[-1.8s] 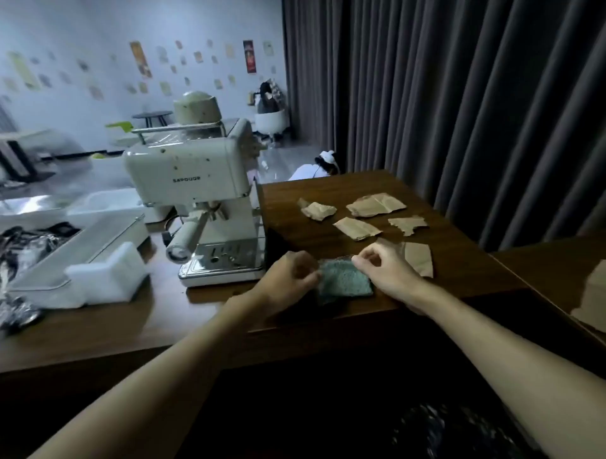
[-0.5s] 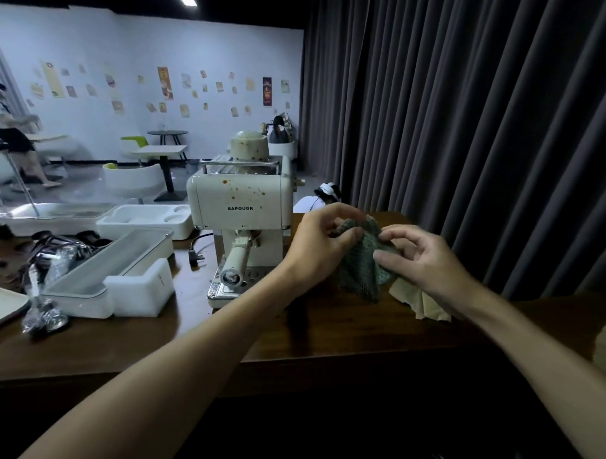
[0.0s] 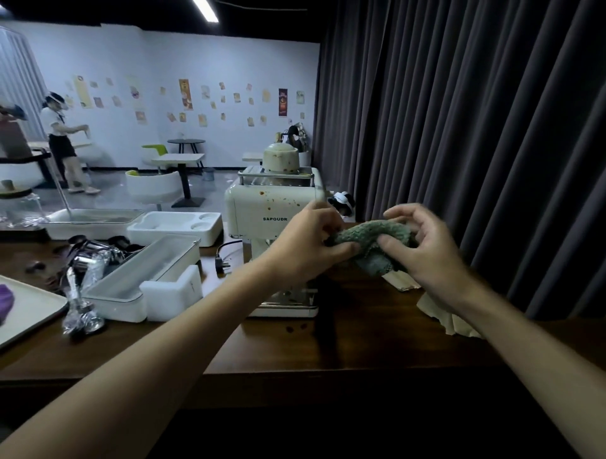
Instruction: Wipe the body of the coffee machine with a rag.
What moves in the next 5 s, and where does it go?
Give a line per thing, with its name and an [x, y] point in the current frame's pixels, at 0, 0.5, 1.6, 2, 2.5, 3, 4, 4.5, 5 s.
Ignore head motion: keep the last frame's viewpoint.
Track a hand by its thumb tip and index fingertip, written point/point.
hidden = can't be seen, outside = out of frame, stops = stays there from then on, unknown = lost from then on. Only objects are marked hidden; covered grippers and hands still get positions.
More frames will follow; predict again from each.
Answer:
green knitted rag: [373, 240] [308, 214] [329, 200] [311, 205] [286, 204] [332, 199] [345, 215] [280, 229] [344, 229]
cream espresso coffee machine: [276, 232] [276, 232] [288, 236] stops
left hand: [358, 247]/[345, 237] [303, 204]/[297, 201] [285, 205]/[287, 168] [263, 196]/[277, 175] [261, 202]/[275, 170] stops
right hand: [377, 237]/[382, 220] [296, 226]/[311, 192] [328, 200]/[335, 183] [310, 207]/[321, 197] [280, 215]/[290, 187] [327, 213]/[332, 190] [342, 225]/[345, 207] [276, 239]/[277, 216] [345, 238]/[342, 218]

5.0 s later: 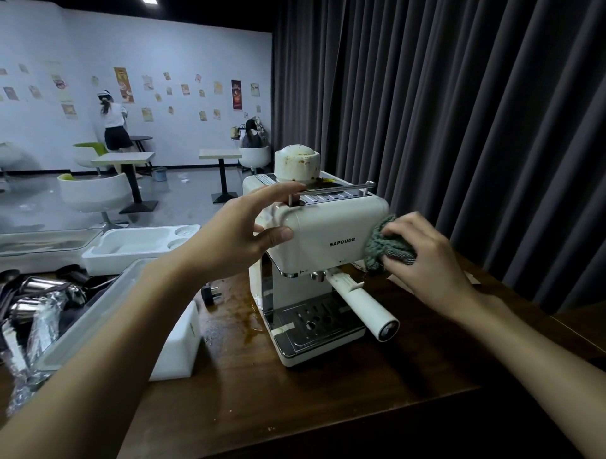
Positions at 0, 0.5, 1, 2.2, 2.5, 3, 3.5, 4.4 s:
green knitted rag: [384, 246] [325, 252] [303, 248] [310, 233] [382, 221] [328, 232] [366, 228] [394, 231]
left hand: [290, 227]/[304, 182] [283, 230]/[304, 181] [269, 234]/[303, 182] [266, 239]/[295, 188] [301, 235]/[297, 188] [288, 215]/[298, 185] [271, 181]/[298, 181] [323, 199]/[321, 174]
right hand: [384, 256]/[382, 233] [324, 263]/[320, 239] [307, 263]/[295, 234] [311, 243]/[301, 213] [378, 230]/[374, 201] [326, 244]/[319, 213] [365, 242]/[359, 213] [392, 246]/[387, 219]

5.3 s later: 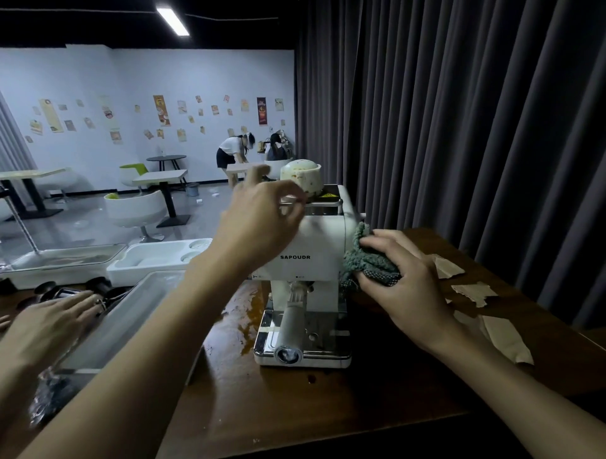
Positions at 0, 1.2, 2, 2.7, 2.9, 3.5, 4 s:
green knitted rag: [367, 259] [352, 247] [320, 235] [290, 251] [290, 242] [304, 241] [306, 249]
cream espresso coffee machine: [302, 267] [316, 272] [313, 264] stops
left hand: [307, 198]/[308, 200] [335, 238]/[307, 211] [285, 233]/[281, 204] [265, 215]/[269, 188] [261, 207]/[268, 187] [267, 216]/[271, 191] [270, 219]/[269, 190]
right hand: [356, 273]/[359, 238] [344, 252]/[348, 218] [325, 248]/[321, 225] [297, 272]/[286, 248] [297, 264]/[290, 231] [293, 253]/[307, 233] [298, 263]/[305, 234]

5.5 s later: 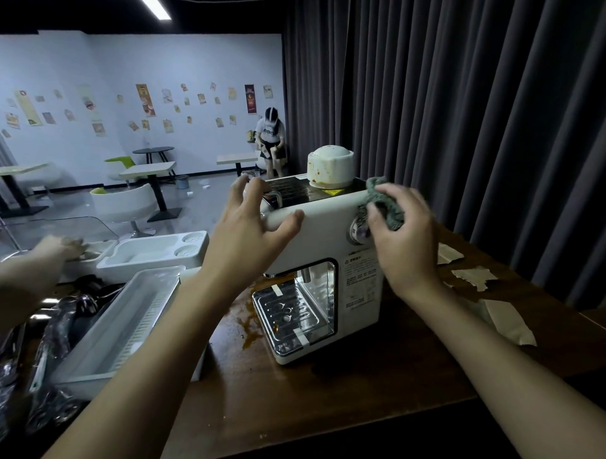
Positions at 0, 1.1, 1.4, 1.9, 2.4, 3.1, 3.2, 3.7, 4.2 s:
green knitted rag: [383, 205] [393, 229] [362, 265] [358, 264] [346, 265] [359, 282] [371, 279] [360, 296] [356, 311]
right hand: [374, 204]/[378, 187] [383, 236]/[396, 215] [345, 278]/[358, 255] [343, 269]/[355, 254] [338, 272]/[346, 251] [344, 286]/[353, 272] [362, 279]/[371, 267] [350, 297]/[358, 286] [345, 314]/[352, 304]

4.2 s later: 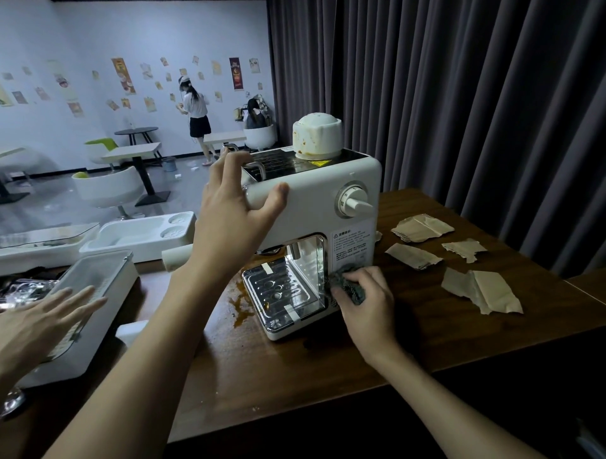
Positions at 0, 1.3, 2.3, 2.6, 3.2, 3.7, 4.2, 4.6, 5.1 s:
green knitted rag: [347, 286] [295, 325] [369, 290] [337, 302] [343, 291] [348, 276] [354, 261] [340, 263] [358, 240]
right hand: [336, 289]/[342, 279] [286, 329]/[302, 329] [363, 294]/[373, 280] [330, 309]/[339, 289] [336, 296]/[346, 275] [341, 279]/[351, 258] [345, 265]/[359, 253] [326, 268]/[338, 252] [352, 250]/[361, 227]

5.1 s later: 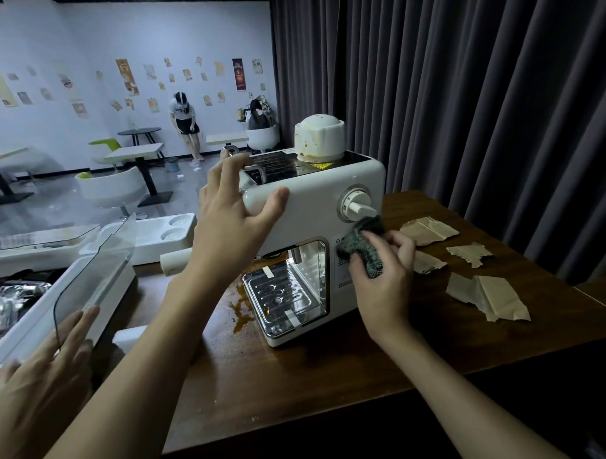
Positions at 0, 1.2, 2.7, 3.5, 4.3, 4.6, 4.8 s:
green knitted rag: [361, 244] [346, 183] [308, 231] [273, 245] [327, 232] [374, 194] [387, 202]
left hand: [281, 189]/[255, 162] [283, 190]/[255, 163] [237, 178]/[248, 151] [215, 168]/[245, 154] [288, 168]/[263, 163] [266, 156]/[256, 170] [261, 156]/[256, 169]
right hand: [355, 255]/[364, 232] [348, 207]/[343, 180] [302, 250]/[307, 219] [271, 269]/[265, 229] [317, 249]/[316, 216] [365, 203]/[365, 181] [373, 207]/[371, 186]

